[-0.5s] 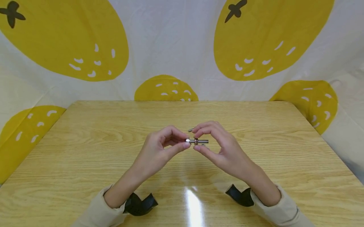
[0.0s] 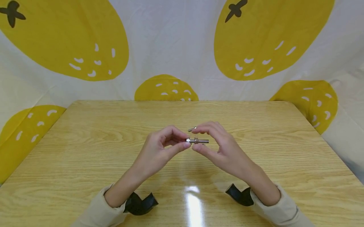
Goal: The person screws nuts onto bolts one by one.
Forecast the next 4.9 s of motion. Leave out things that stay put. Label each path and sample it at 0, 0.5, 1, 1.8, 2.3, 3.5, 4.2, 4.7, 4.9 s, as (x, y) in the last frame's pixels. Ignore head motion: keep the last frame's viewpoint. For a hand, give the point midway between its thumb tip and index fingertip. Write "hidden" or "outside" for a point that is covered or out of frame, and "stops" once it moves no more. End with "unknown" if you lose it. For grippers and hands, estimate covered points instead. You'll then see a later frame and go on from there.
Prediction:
long silver bolt: (198, 141) (198, 141) (198, 141) (199, 142) (201, 142) (198, 142) (198, 142) (205, 143) (190, 142)

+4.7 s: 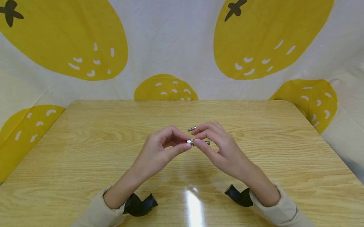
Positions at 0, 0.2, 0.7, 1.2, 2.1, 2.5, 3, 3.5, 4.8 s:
long silver bolt: (204, 143) (190, 141) (198, 142) (198, 141) (198, 142) (200, 141) (198, 142) (190, 142) (199, 143)

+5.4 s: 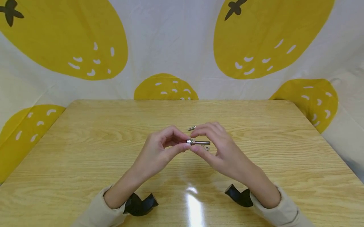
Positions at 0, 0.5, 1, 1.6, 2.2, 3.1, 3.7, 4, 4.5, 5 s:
long silver bolt: (198, 143) (198, 142) (198, 142) (189, 143) (198, 142) (198, 143) (196, 142) (196, 140) (178, 125) (164, 120)
silver hex nut: (193, 142) (193, 141) (192, 141) (193, 143) (192, 142) (192, 142) (190, 142) (189, 140) (173, 126) (160, 121)
left hand: (189, 145) (189, 144) (189, 144) (190, 145) (189, 144) (189, 145) (188, 144) (186, 142) (170, 128) (157, 121)
right hand: (191, 145) (191, 145) (191, 145) (195, 146) (191, 144) (191, 145) (189, 145) (191, 140) (195, 135) (200, 137)

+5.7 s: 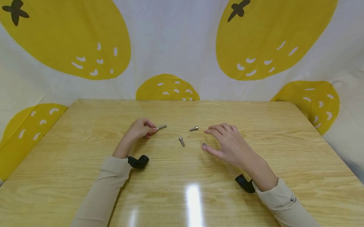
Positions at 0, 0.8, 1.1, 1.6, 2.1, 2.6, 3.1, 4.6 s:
short silver bolt: (182, 141) (182, 141) (182, 141) (181, 142) (181, 142) (181, 138) (181, 130) (187, 128)
left hand: (154, 130) (171, 130) (180, 138) (180, 142) (178, 143) (178, 139) (177, 132) (182, 131)
right hand: (204, 141) (203, 141) (203, 141) (203, 142) (203, 142) (204, 140) (206, 139) (208, 151)

